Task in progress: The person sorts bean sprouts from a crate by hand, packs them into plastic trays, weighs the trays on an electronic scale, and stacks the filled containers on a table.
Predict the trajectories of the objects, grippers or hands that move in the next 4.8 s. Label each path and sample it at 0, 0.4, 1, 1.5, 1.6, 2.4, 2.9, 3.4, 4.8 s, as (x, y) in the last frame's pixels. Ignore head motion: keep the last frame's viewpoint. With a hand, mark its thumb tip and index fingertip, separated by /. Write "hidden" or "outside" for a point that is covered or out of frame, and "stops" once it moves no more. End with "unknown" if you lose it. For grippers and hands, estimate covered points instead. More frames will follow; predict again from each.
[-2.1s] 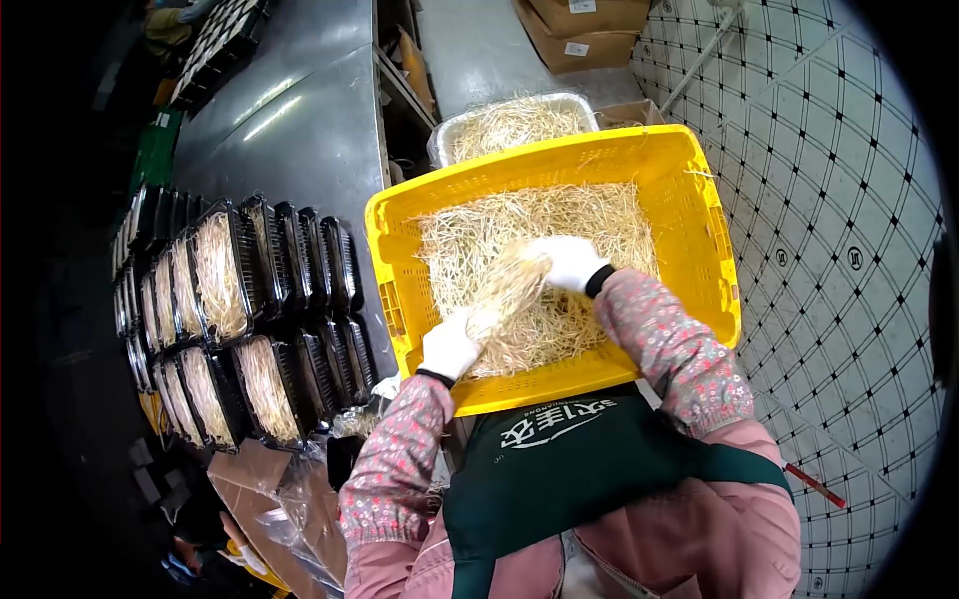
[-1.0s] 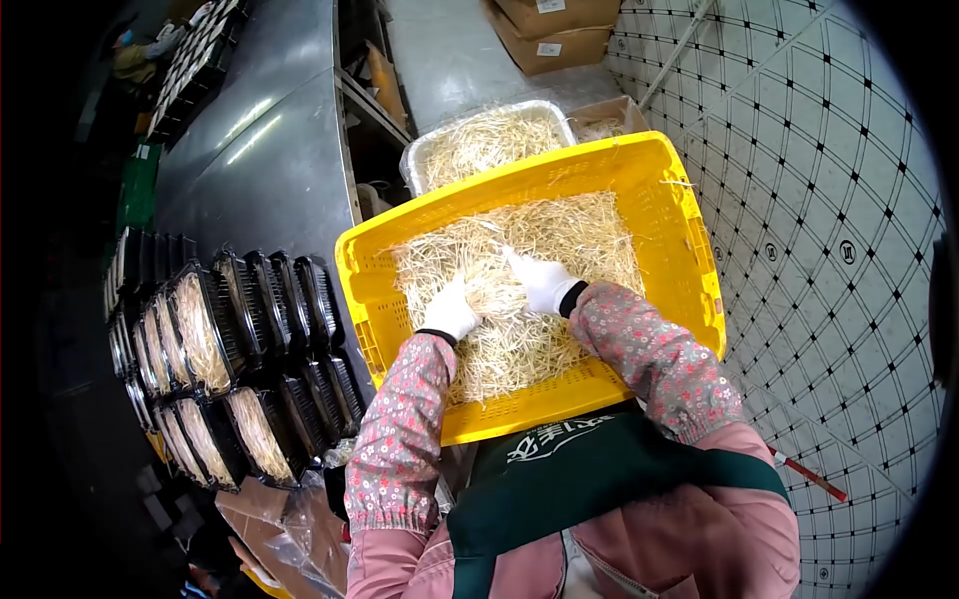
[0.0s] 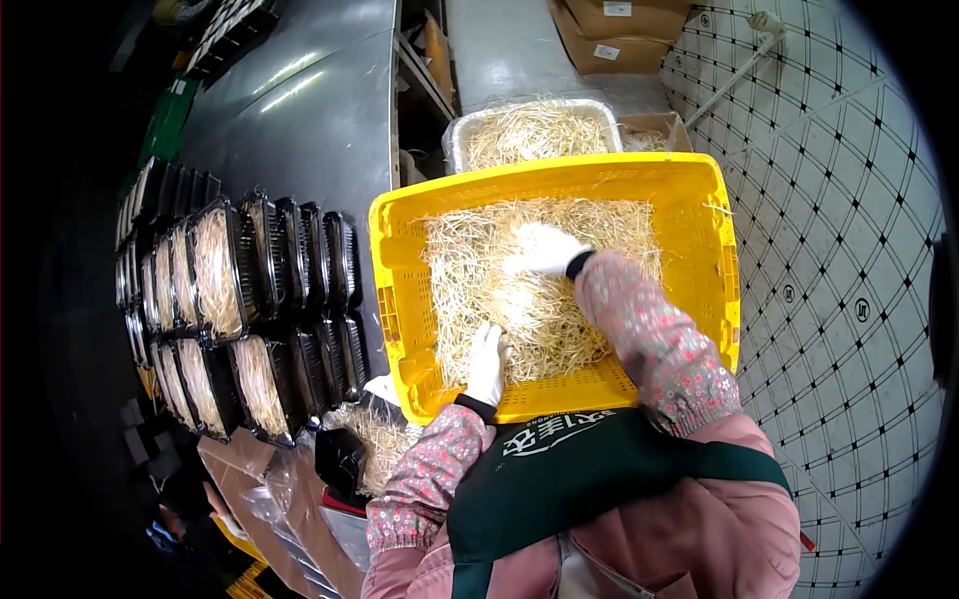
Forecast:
black plastic tray: (340, 457) (340, 457) (337, 459) (345, 444) (351, 458) (354, 562) (351, 567) (350, 560) (344, 581)
handful of bean sprouts: (520, 288) (529, 323) (513, 283) (474, 320) (411, 381) (357, 562) (350, 560) (347, 554) (344, 581)
left hand: (493, 329)/(489, 321) (499, 331)/(511, 322) (330, 490)/(322, 499) (340, 472)/(345, 469) (334, 483)/(331, 479) (362, 569)/(345, 577) (357, 565)/(337, 566) (357, 567)/(340, 568) (374, 588)/outside
right hand: (507, 280)/(515, 232) (519, 357)/(521, 280) (535, 308)/(531, 246) (493, 357)/(459, 292) (442, 414)/(395, 362) (365, 566)/(342, 562) (356, 561)/(326, 557) (319, 548)/(318, 543) (351, 555)/(309, 553)

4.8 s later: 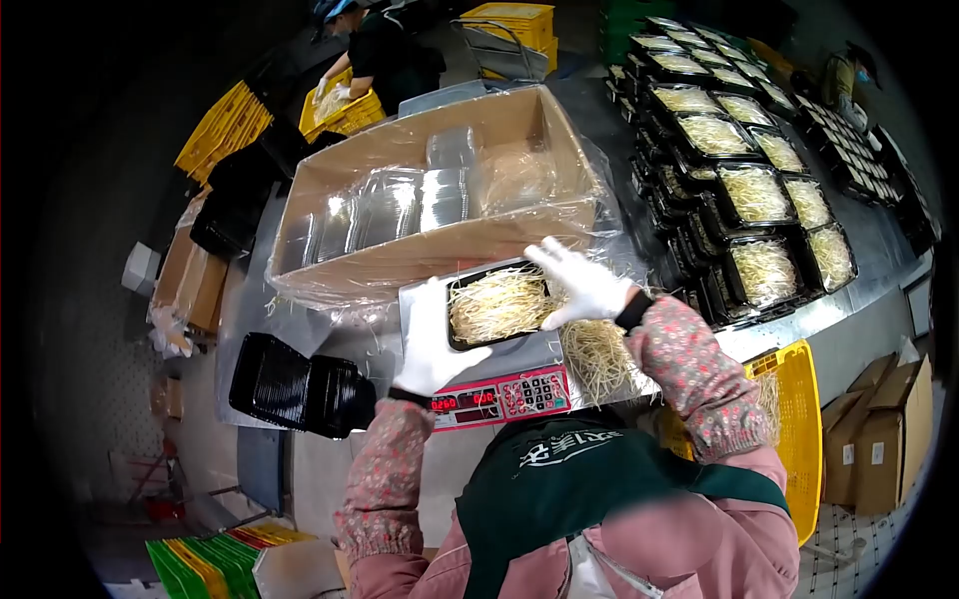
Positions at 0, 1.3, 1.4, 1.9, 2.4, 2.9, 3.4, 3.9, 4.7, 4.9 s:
black plastic tray: (499, 305) (494, 294) (494, 296) (445, 311) (489, 310) (489, 307) (491, 303) (482, 307) stops
handful of bean sprouts: (499, 305) (499, 305) (497, 303) (458, 307) (489, 310) (485, 305) (482, 293) (446, 305) stops
clear plastic lid: hidden hidden hidden hidden hidden hidden hidden (514, 205) (437, 294) (457, 292)
left hand: (482, 349)/(443, 284) (513, 321)/(494, 277) (510, 313)/(492, 275) (463, 326)/(431, 287) (433, 310)/(414, 286) (468, 318)/(439, 288) (453, 311)/(442, 283) (492, 298)/(476, 270) (343, 271)/(385, 258) (407, 307)/(383, 274)
right hand: (550, 322)/(535, 254) (494, 293)/(503, 280) (491, 290)/(500, 282) (540, 368)/(532, 335) (544, 284)/(542, 254) (487, 283)/(488, 277) (493, 252)/(497, 253) (523, 201)/(529, 200) (479, 271)/(472, 286) (510, 253)/(497, 210)

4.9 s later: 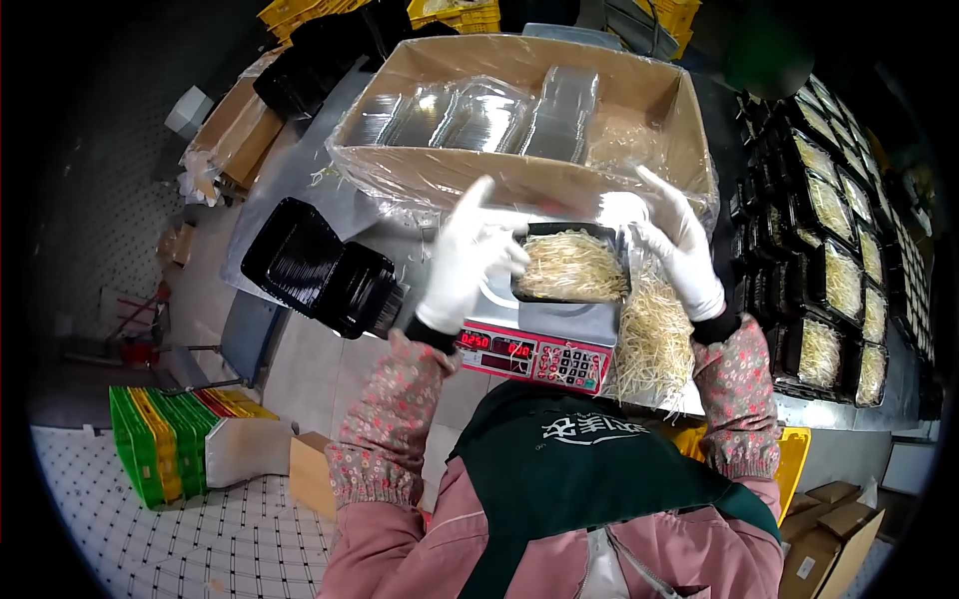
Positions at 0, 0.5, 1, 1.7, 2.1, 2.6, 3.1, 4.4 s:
black plastic tray: (569, 265) (566, 258) (560, 261) (561, 269) (576, 265) (697, 354) (841, 367) (832, 360)
handful of bean sprouts: (569, 267) (572, 257) (564, 258) (567, 270) (589, 269) (721, 371) (848, 367) (838, 361)
clear plastic lid: (566, 240) (581, 250) (571, 249) (578, 268) (611, 273) (755, 393) (850, 369) (843, 363)
stack of filled sprout trays: (820, 359) (820, 359) (820, 359) (820, 359) (820, 359) (820, 359) (820, 359) (829, 333)
left hand: (507, 233)/(485, 185) (521, 222)/(515, 215) (498, 243)/(502, 235) (497, 243)/(495, 238) (507, 306)/(511, 293) (599, 301)/(594, 289) (719, 332)/(729, 323) (788, 281)/(782, 308)
right hand: (639, 225)/(641, 174) (614, 228)/(610, 215) (583, 214)/(583, 218) (597, 221)/(597, 226) (616, 296)/(625, 292) (711, 372)/(716, 359) (837, 386)/(837, 396) (764, 370)/(769, 372)

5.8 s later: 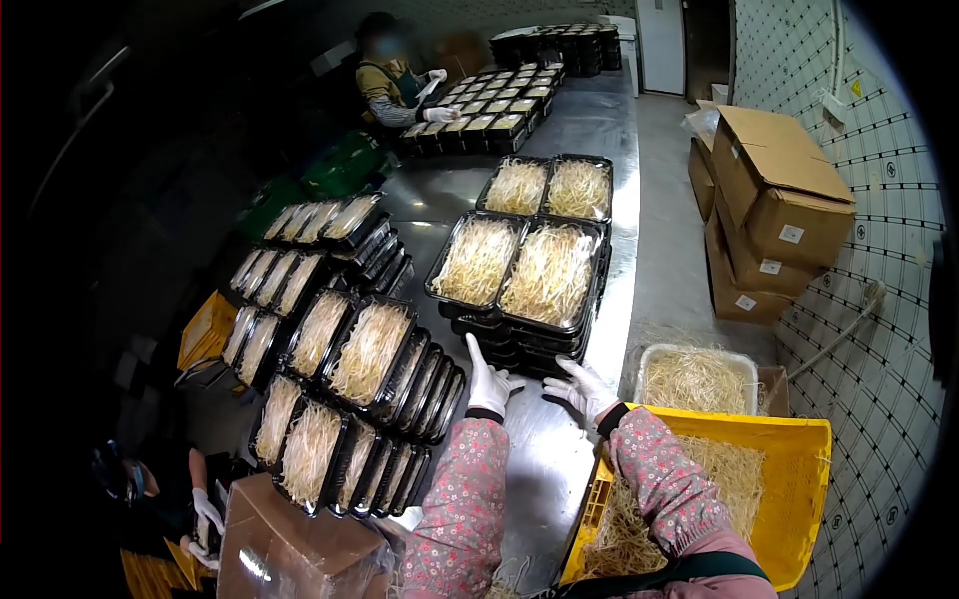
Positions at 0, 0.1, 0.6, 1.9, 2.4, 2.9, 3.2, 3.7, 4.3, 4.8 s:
stack of filled sprout trays: (352, 401) (352, 401) (352, 401) (369, 341) (394, 295) (408, 262) (412, 255) (421, 260) stops
left hand: (466, 340)/(487, 353) (480, 382)/(488, 389) (316, 516)/(319, 511) (348, 418)/(362, 409) (371, 359)/(377, 357) (388, 319)/(381, 321) (394, 313)/(386, 316) (484, 442)/(490, 440) unknown
right hand: (559, 363)/(557, 355) (556, 377)/(566, 368) (441, 511)/(459, 481) (420, 444)/(428, 424) (444, 386)/(452, 371) (458, 347)/(456, 345) (461, 343)/(468, 336) (465, 387)/(458, 380) (596, 500)/(583, 488) (605, 574)/(599, 565)

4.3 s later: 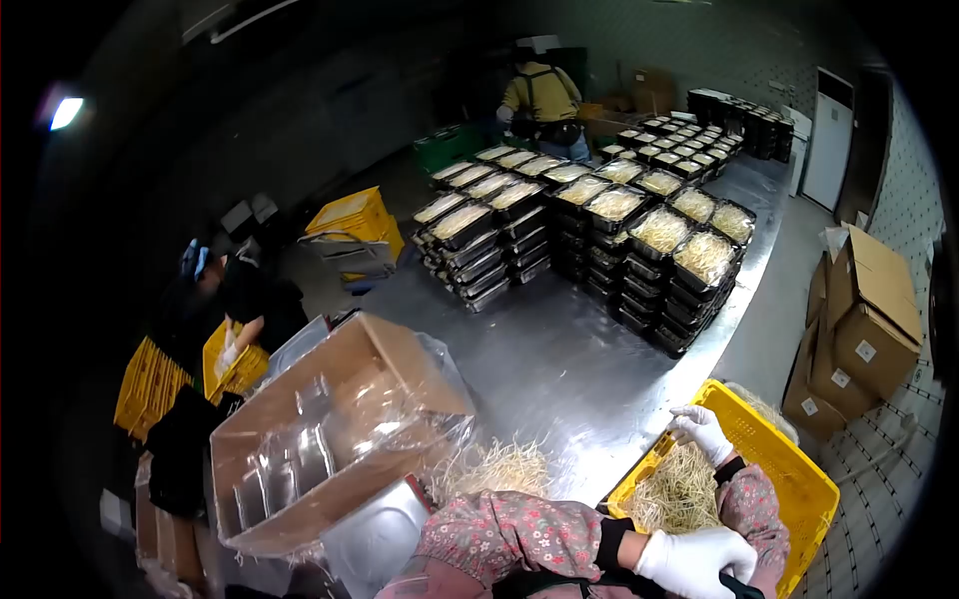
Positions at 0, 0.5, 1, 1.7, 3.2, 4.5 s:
black plastic tray: hidden hidden hidden hidden (494, 451) (524, 445)
yellow plastic crate: (727, 487) (713, 500) (703, 506) (701, 506) (728, 528) (695, 510)
right hand: (679, 421)/(672, 412) (648, 507)/(646, 498) (643, 522)/(640, 515) (643, 522)/(642, 515) (636, 529)/(640, 514) (786, 528)/(785, 520)

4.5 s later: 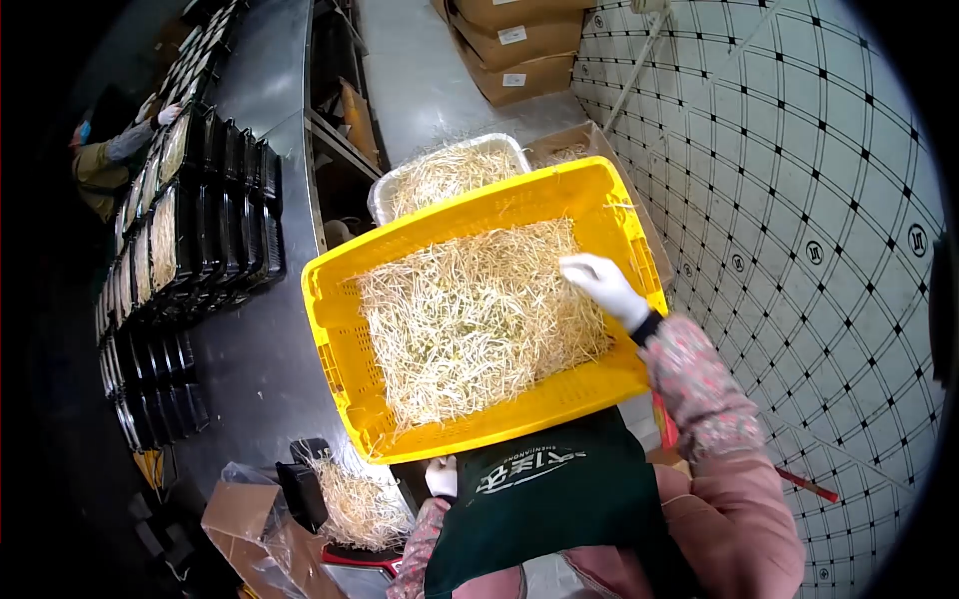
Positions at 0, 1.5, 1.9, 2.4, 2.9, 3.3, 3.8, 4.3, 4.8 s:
clump of bean sprouts: hidden (537, 266) (493, 251) (435, 340) hidden hidden hidden hidden hidden
left hand: (452, 456)/(449, 464) (506, 274)/(527, 274) (481, 293)/(502, 276) (399, 401)/(400, 387) (429, 440)/(431, 420) (441, 363)/(429, 330) (416, 274)/(410, 243) (404, 311)/(378, 281) (444, 404)/(412, 338)
right hand: (566, 276)/(560, 261) (533, 290)/(542, 253) (516, 304)/(510, 252) (508, 324)/(493, 302) (472, 425)/(438, 401) (447, 367)/(436, 327) (455, 261)/(468, 232) (451, 277)/(465, 242) (487, 395)/(446, 339)

